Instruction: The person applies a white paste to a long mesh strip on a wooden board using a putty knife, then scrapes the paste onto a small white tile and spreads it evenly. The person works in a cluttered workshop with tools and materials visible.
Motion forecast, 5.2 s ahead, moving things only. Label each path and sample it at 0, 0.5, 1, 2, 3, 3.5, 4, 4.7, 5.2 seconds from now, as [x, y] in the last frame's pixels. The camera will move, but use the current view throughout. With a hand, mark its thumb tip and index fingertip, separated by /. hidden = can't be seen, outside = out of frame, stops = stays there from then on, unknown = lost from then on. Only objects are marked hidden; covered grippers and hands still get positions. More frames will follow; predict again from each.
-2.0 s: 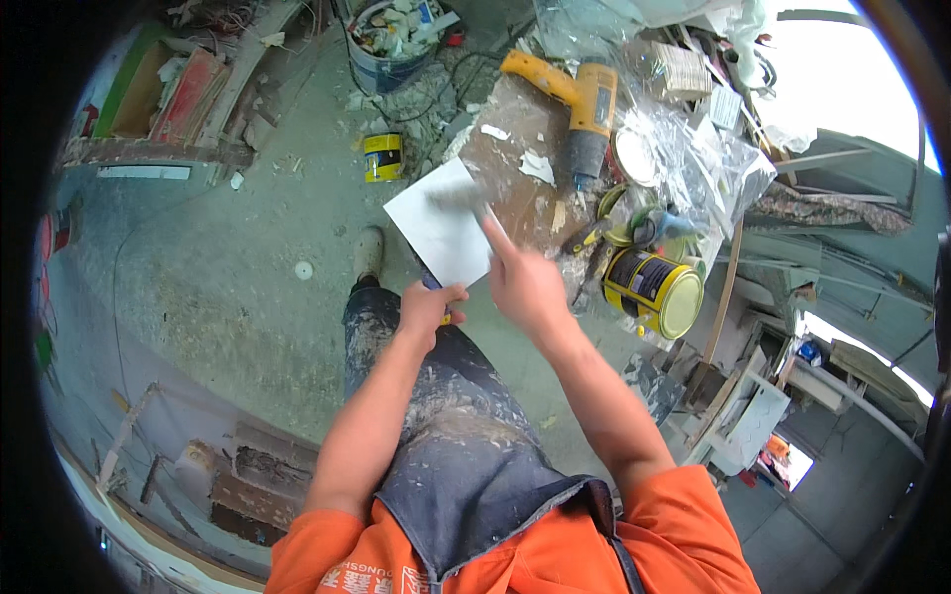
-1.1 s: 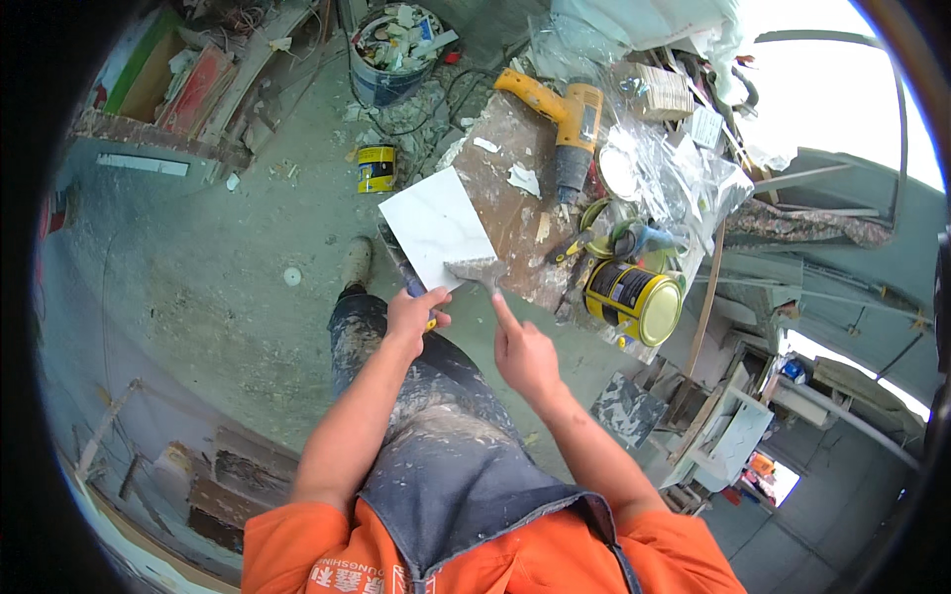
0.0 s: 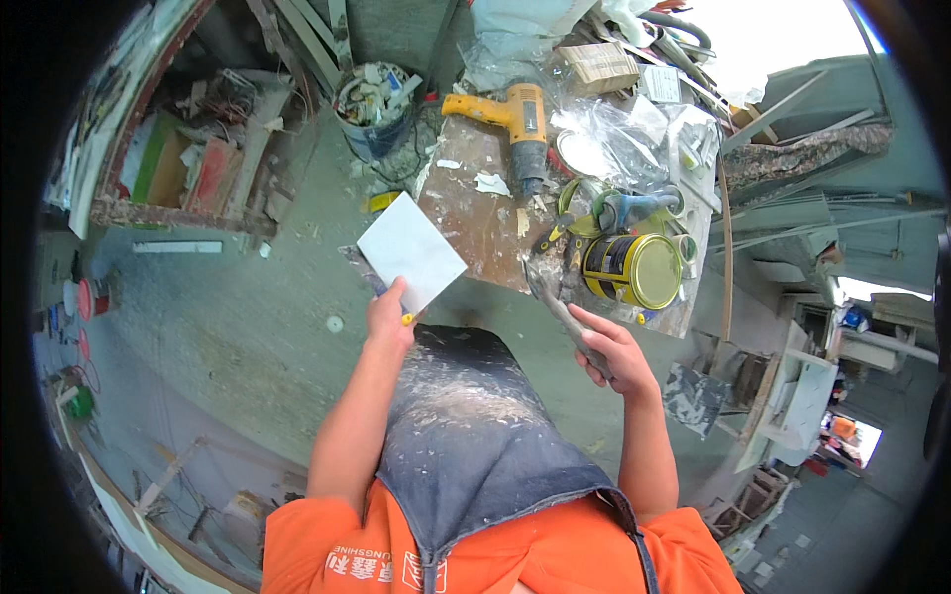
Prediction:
small white tile: [412, 254] [380, 310] [137, 264] [72, 196] stops
wide gray-handled scraper: [565, 315] [516, 271] [455, 293] [483, 288] [493, 274] [491, 273] [486, 254] [483, 286] [527, 255]
blue-handled putty knife: [374, 282] [312, 318] [118, 296] [361, 231] [465, 286] [461, 284] [466, 286] [468, 286] [487, 298]
left hand: [401, 276]/[401, 275] [351, 327]/[350, 318] [144, 293]/[146, 290] [357, 248]/[367, 249] [474, 270]/[468, 289] [468, 278]/[466, 289] [474, 294]/[475, 302] [476, 292]/[475, 305] [480, 316]/[479, 331]
right hand: [586, 334]/[572, 307] [544, 295]/[519, 254] [466, 329]/[459, 318] [472, 335]/[492, 311] [505, 309]/[502, 282] [505, 313]/[502, 281] [491, 292]/[493, 258] [491, 323]/[490, 293] [536, 289]/[537, 259]

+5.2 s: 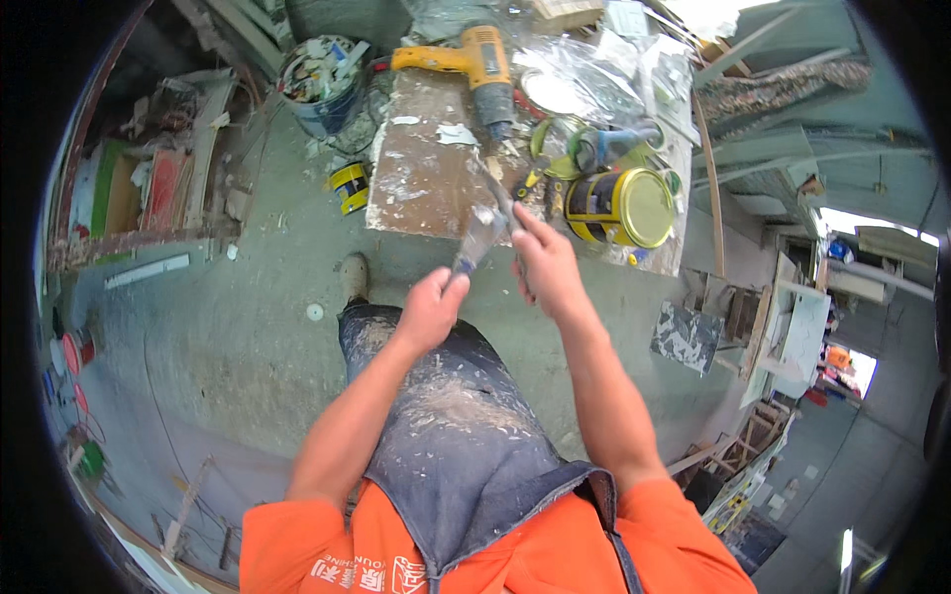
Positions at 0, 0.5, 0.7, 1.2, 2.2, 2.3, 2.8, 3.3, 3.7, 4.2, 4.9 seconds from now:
wide gray-handled scraper: [504, 205] [527, 259] [479, 289] [474, 258] [466, 251] [465, 221] [484, 184] [439, 170] [518, 243] [451, 161] [440, 168]
blue-handled putty knife: [467, 258] [437, 261] [442, 264] [453, 255] [452, 255] [454, 250] [447, 252] [379, 211] [312, 224] [400, 209] [527, 198]
left hand: [461, 279]/[463, 295] [436, 264]/[467, 273] [431, 259]/[454, 276] [460, 257]/[464, 263] [458, 259]/[462, 264] [460, 257]/[464, 262] [451, 250]/[454, 265] [377, 226]/[384, 256] [313, 256]/[293, 269] [334, 291]/[359, 261] [522, 215]/[522, 216]
right hand: [519, 240]/[516, 208] [540, 287]/[538, 250] [498, 328]/[492, 288] [486, 298]/[485, 264] [476, 282]/[475, 250] [473, 242]/[472, 209] [492, 207]/[492, 173] [482, 203]/[469, 172] [574, 310]/[535, 239] [450, 205]/[463, 164] [571, 273]/[554, 234]

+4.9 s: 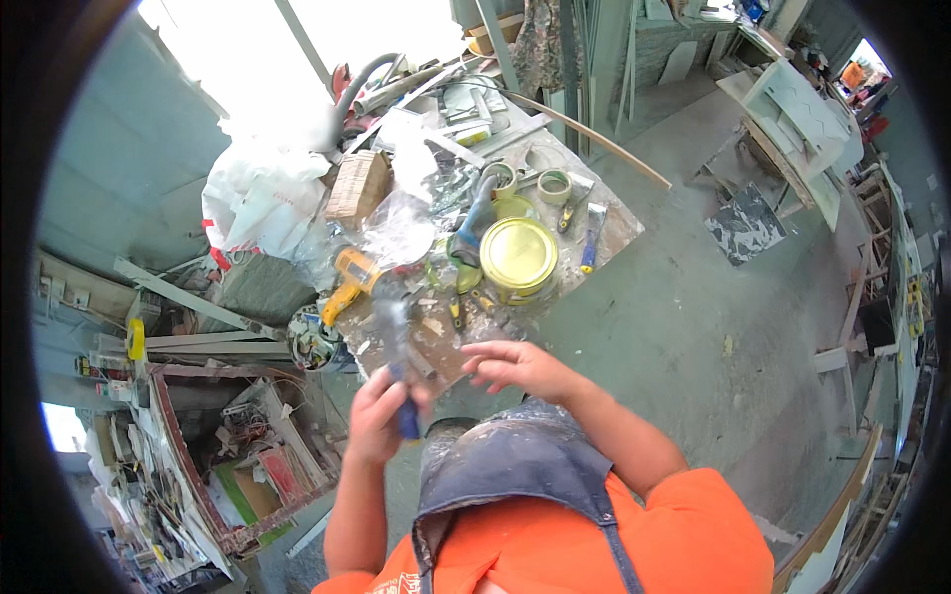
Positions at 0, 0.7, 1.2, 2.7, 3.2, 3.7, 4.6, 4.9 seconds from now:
blue-handled putty knife: [400, 371] [596, 296] [705, 347] hidden hidden [534, 263] [540, 262] [547, 251]
round gold can lid: [519, 252] [519, 252] [519, 252] [493, 219] stops
left hand: [401, 385]/[412, 378] [511, 281]/[486, 236] [533, 297]/[507, 228] [511, 230]/[501, 208] [511, 232]/[501, 208] [512, 237]/[499, 212] stops
right hand: [482, 370]/[465, 349] [617, 313]/[608, 296] [726, 342]/[702, 336] [516, 250]/[510, 248] [534, 255]/[527, 255] [529, 260]/[532, 267] [553, 255]/[544, 260] [567, 248]/[558, 245]

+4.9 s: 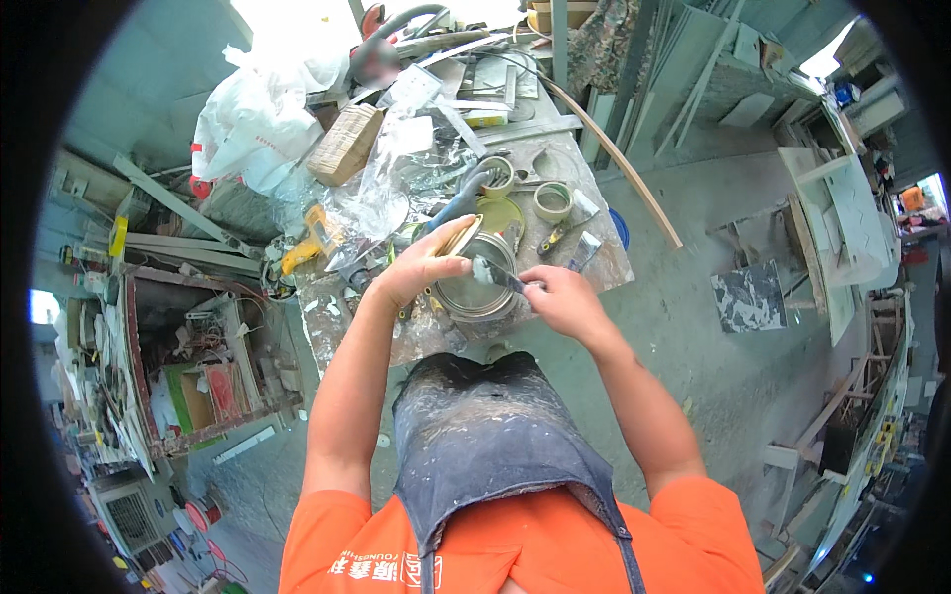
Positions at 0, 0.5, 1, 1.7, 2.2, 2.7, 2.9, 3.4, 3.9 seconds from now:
small white tile: [126, 443] [126, 443] [126, 443] [126, 443] [126, 443] [139, 452] [141, 454] stops
blue-handled putty knife: [510, 281] [552, 291] [601, 303] [277, 380] [165, 442] [146, 433] [154, 439] [179, 444] [169, 437]
round gold can lid: [459, 239] [454, 241] [481, 255] [467, 277] stops
left hand: [469, 266]/[472, 220] [464, 270]/[468, 221] [494, 291]/[480, 226] [302, 432]/[296, 422] [182, 497]/[186, 486] [166, 479]/[168, 476] [166, 480]/[167, 478] [165, 477]/[168, 474] [133, 442]/[129, 440]
right hand: [531, 287]/[526, 278] [482, 277]/[482, 281] [636, 317]/[616, 306] [296, 379]/[289, 368] [169, 441]/[168, 434] [152, 430]/[144, 426] [162, 438]/[152, 434] [191, 457]/[178, 447] [176, 459]/[174, 438]

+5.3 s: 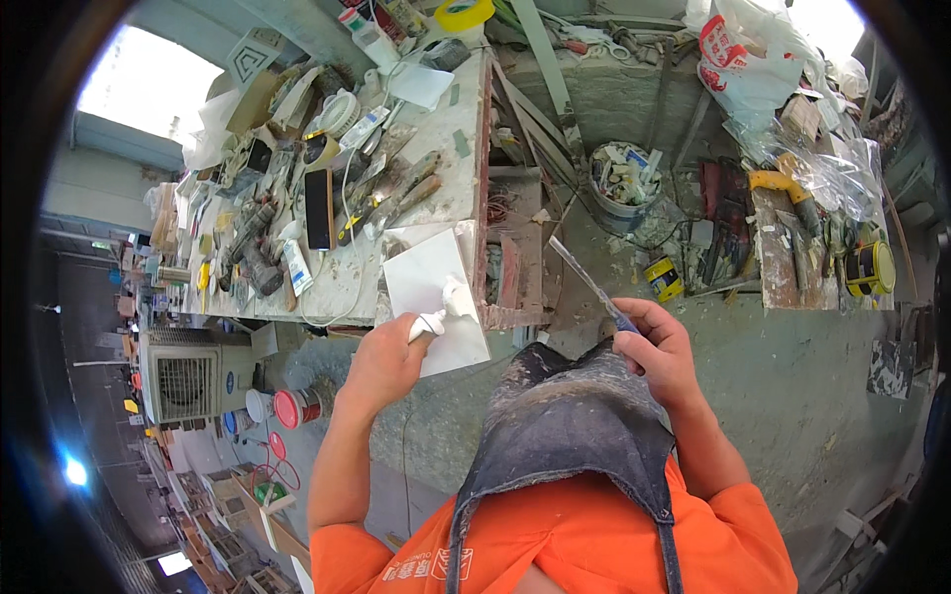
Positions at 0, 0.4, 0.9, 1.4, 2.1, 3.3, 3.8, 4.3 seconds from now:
small white tile: [435, 303] [435, 303] [435, 303] [435, 303] [435, 303] [435, 303] [435, 303] [411, 310]
blue-handled putty knife: [603, 298] [609, 300] [595, 302] [549, 318] [518, 331] [559, 316] [578, 277] [587, 284]
white and blue squeeze tube: [423, 325] [417, 328] [414, 335] [412, 333] [418, 334] [338, 283] stops
left hand: [426, 333]/[421, 330] [423, 326]/[426, 307] [419, 324]/[422, 313] [414, 321]/[418, 310] [421, 319]/[424, 309] [365, 347]/[343, 338] [421, 379]/[442, 369] [388, 352]/[402, 328]
right hand: [619, 337]/[612, 303] [626, 342]/[620, 309] [615, 343]/[608, 310] [580, 342]/[562, 329] [551, 346]/[529, 347] [589, 332]/[569, 329] [613, 291]/[588, 287] [626, 297]/[600, 291]

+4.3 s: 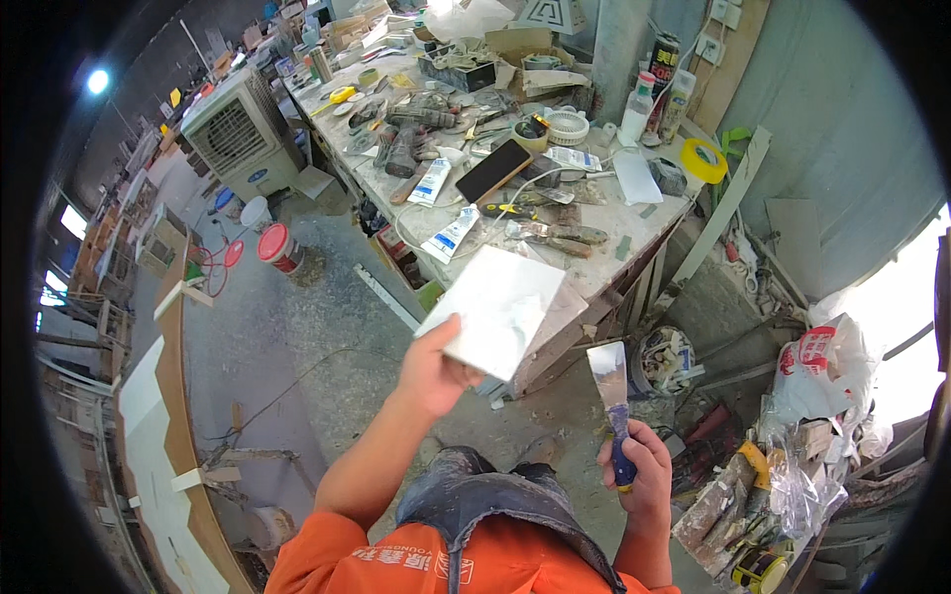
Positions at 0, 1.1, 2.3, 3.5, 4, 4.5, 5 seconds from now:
small white tile: [493, 310] [229, 337] [196, 195] [187, 170] [165, 196] [156, 211] [165, 198]
blue-handled putty knife: [615, 411] [234, 335] [212, 178] [203, 154] [182, 174] [180, 185] [178, 174]
left hand: [453, 319]/[472, 312] [218, 364]/[227, 356] [178, 213]/[189, 210] [184, 175]/[191, 177] [163, 201]/[168, 202] [154, 217]/[155, 220] [163, 198]/[167, 203]
right hand: [630, 440]/[616, 423] [249, 342]/[239, 334] [216, 172]/[216, 176] [213, 147]/[209, 148] [187, 168]/[184, 170] [181, 178]/[182, 186] [186, 165]/[182, 170]

